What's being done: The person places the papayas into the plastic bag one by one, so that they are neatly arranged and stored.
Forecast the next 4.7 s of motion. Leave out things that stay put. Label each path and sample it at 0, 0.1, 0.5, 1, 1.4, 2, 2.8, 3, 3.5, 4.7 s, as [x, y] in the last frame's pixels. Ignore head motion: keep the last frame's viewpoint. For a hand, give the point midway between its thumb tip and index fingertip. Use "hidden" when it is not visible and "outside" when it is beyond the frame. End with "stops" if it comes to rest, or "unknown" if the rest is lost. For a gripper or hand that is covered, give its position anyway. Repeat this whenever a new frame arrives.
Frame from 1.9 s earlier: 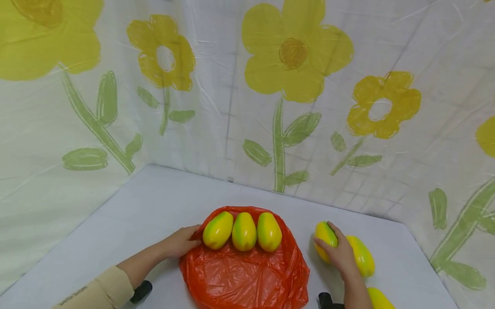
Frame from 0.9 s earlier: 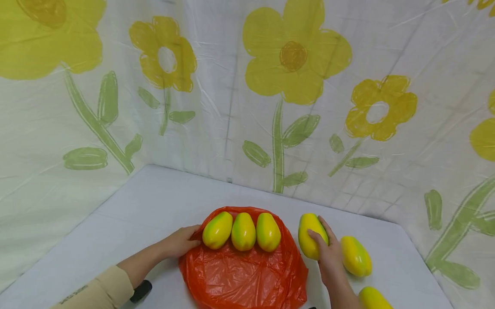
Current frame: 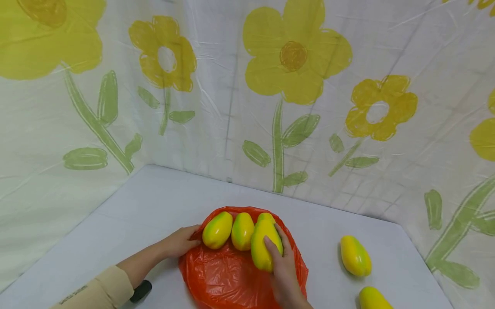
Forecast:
yellow-green papaya: [265, 245] [258, 246] [230, 255] [208, 267] [203, 272] [202, 273] [209, 273] [212, 272] stops
right hand: [268, 228] [260, 230] [232, 238] [209, 250] [203, 255] [202, 257] [208, 257] [217, 256] [257, 252] [340, 265]

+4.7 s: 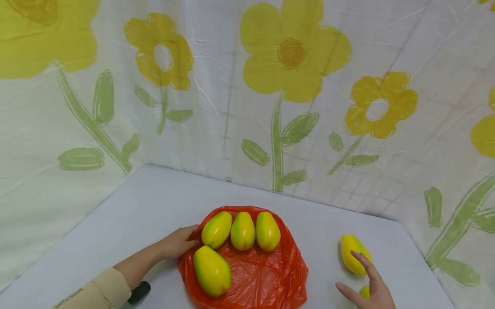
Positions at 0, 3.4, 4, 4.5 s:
yellow-green papaya: [367, 294] [349, 279] [311, 269] [269, 260]
right hand: [340, 264] [350, 263] [310, 249] [270, 242]

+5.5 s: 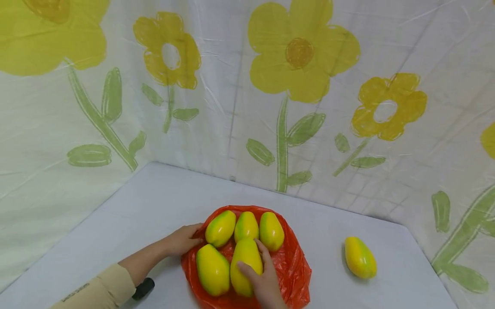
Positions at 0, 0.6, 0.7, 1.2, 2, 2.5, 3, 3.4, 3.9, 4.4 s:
yellow-green papaya: [246, 267] [234, 275] stops
right hand: [245, 248] [235, 256] [235, 257] [236, 260] [244, 258] [264, 254] [314, 239] [334, 234] [357, 237] [359, 244]

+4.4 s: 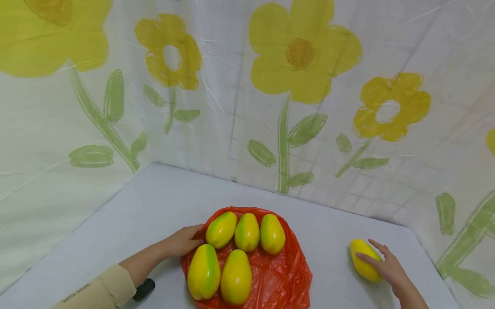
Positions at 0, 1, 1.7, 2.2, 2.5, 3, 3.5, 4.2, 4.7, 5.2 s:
yellow-green papaya: [367, 260] [361, 259] [369, 260] [367, 260] [362, 259] [346, 261] [322, 265] [289, 273] [273, 281] [270, 282]
right hand: [362, 246] [353, 245] [362, 244] [362, 243] [357, 242] [341, 243] [319, 246] [286, 254] [270, 264] [266, 267]

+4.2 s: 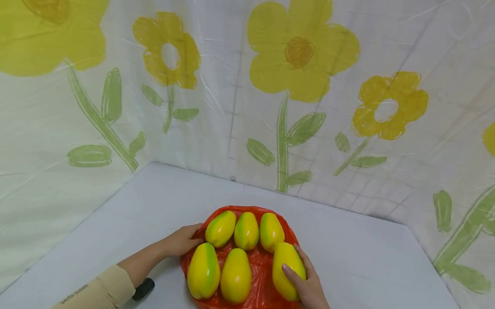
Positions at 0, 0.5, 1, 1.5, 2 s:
yellow-green papaya: [288, 271] [273, 279] [270, 281] stops
right hand: [285, 253] [270, 263] [266, 266] stops

